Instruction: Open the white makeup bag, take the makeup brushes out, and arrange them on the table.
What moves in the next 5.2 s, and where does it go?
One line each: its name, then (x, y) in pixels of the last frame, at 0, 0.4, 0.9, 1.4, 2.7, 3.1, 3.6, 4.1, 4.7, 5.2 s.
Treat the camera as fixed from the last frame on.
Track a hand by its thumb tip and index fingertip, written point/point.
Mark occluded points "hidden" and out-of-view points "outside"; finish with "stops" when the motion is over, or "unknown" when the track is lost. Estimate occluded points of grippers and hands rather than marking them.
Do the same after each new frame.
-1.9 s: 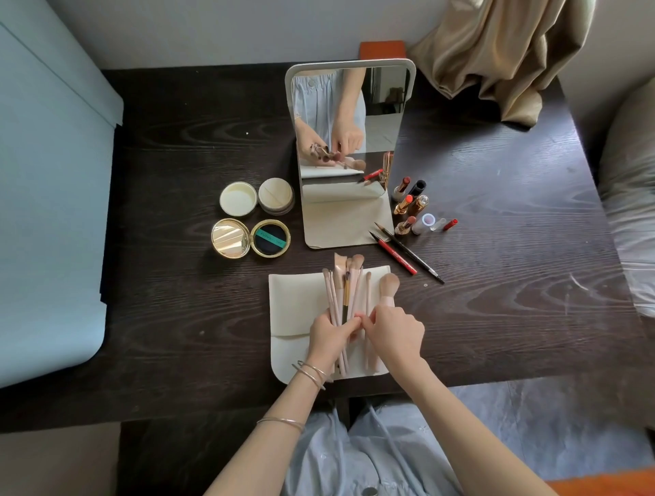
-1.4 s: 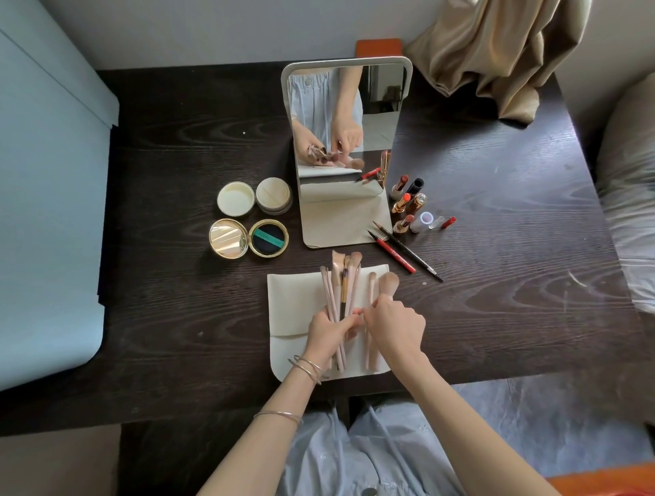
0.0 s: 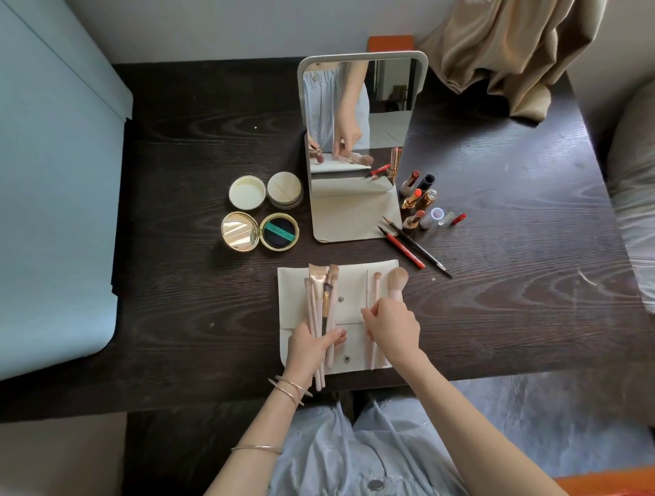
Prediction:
bunch of pink makeup brushes: (319, 318) (324, 319) (333, 320) (337, 316) (325, 316) (323, 315) (320, 314) (304, 311) (304, 321) (314, 319)
black and gold makeup brush: (324, 322) (329, 323) (340, 324) (345, 318) (336, 316) (334, 316) (329, 315) (312, 305) (313, 322) (323, 316)
medium pink blush brush: (332, 305) (344, 304) (354, 306) (359, 306) (365, 313) stops
left hand: (343, 329)/(336, 325) (346, 328)/(341, 325) (358, 327)/(350, 324) (360, 320)/(348, 321) (347, 318)/(341, 316) (345, 318)/(338, 320) (342, 320)/(338, 319) (323, 308)/(327, 308) (325, 322)/(330, 315) (328, 320)/(332, 299)
right hand: (367, 306)/(373, 320) (372, 312)/(378, 324) (373, 313)/(377, 320) (377, 317)/(381, 325) (349, 316)/(350, 306) (355, 309)/(351, 302) (346, 310)/(341, 311) (352, 309)/(357, 317) (338, 312)/(345, 331) (322, 308)/(324, 316)

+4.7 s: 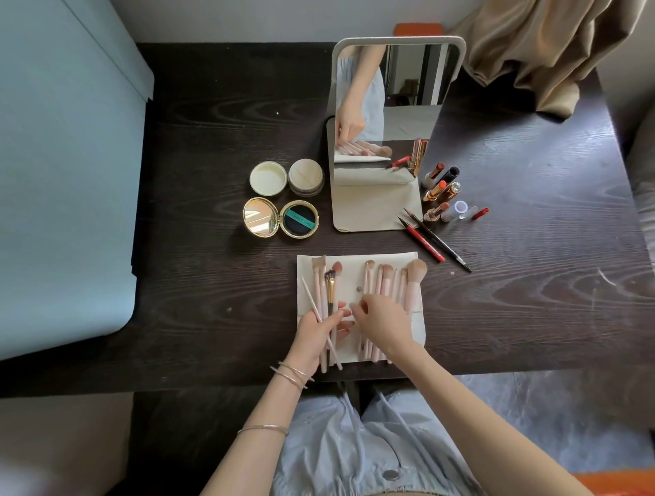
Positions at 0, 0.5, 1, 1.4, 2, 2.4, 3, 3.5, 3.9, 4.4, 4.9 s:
bunch of pink makeup brushes: (323, 309) (335, 307) stops
black and gold makeup brush: (331, 311) (342, 305) (399, 307) (386, 324) (370, 313) (311, 312) stops
left hand: (344, 311)/(349, 304) (349, 309)/(353, 288) (356, 310)/(349, 304) (349, 310)/(348, 304) (329, 304)/(325, 301) (306, 309)/(308, 310) (335, 313)/(331, 317) (384, 386)/(396, 330) (397, 357)/(400, 318) (377, 372)/(385, 318) (386, 359)/(391, 309)
right hand: (357, 301)/(364, 321) (343, 297)/(344, 305) (389, 284)/(385, 288) (376, 303)/(373, 307) (356, 290)/(354, 296) (303, 290)/(304, 296) (418, 312)/(422, 319) (403, 305)/(410, 307) stops

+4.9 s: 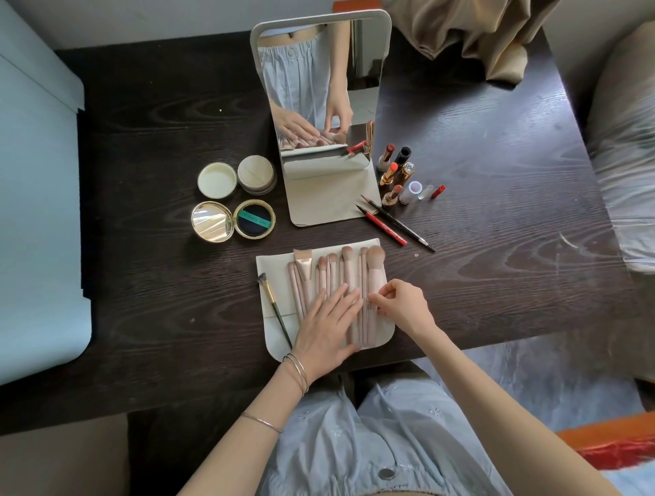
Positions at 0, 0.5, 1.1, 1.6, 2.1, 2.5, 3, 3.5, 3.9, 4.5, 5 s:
left hand: (358, 350)/(357, 299) (339, 351)/(342, 309) (329, 363)/(327, 310) (326, 361)/(324, 301) (324, 358)/(328, 305) (321, 352)/(313, 299) (292, 313)/(282, 306) (291, 295)/(285, 298) (287, 298)/(280, 306) (281, 308)/(279, 304) (290, 303)/(277, 302)
right hand: (370, 294)/(378, 297) (350, 299)/(361, 294) (340, 308)/(338, 298) (327, 304)/(326, 293) (334, 305)/(328, 294) (333, 310)/(322, 298) (302, 304)/(302, 300) (302, 301)/(292, 294) (299, 304)/(289, 296) (297, 293)/(307, 295) (318, 278)/(324, 247)

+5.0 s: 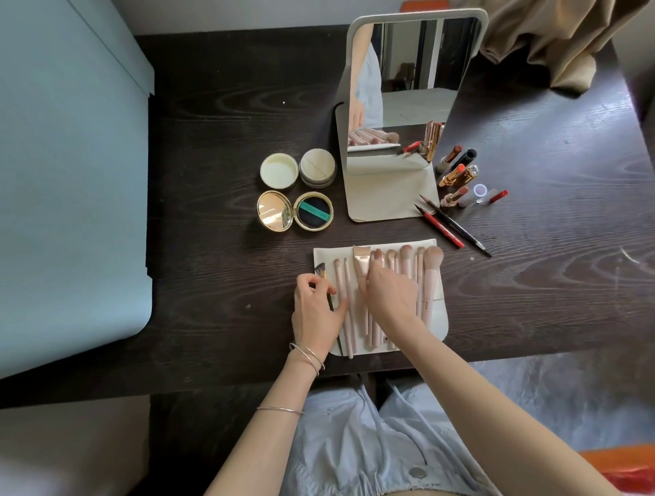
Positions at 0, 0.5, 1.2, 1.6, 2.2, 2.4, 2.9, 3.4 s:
left hand: (346, 297)/(333, 294) (346, 298)/(334, 297) (357, 370)/(354, 335) (365, 357)/(362, 330) (373, 353)/(380, 314) (374, 355)/(380, 310) (358, 359)/(365, 303) (354, 351)/(364, 310)
right hand: (375, 273)/(381, 244) (366, 285)/(371, 296) (376, 265)/(387, 271) (381, 283)/(389, 284) (393, 285)/(394, 290) (390, 281)/(393, 287) (371, 304)/(378, 302) (381, 314)/(383, 313)

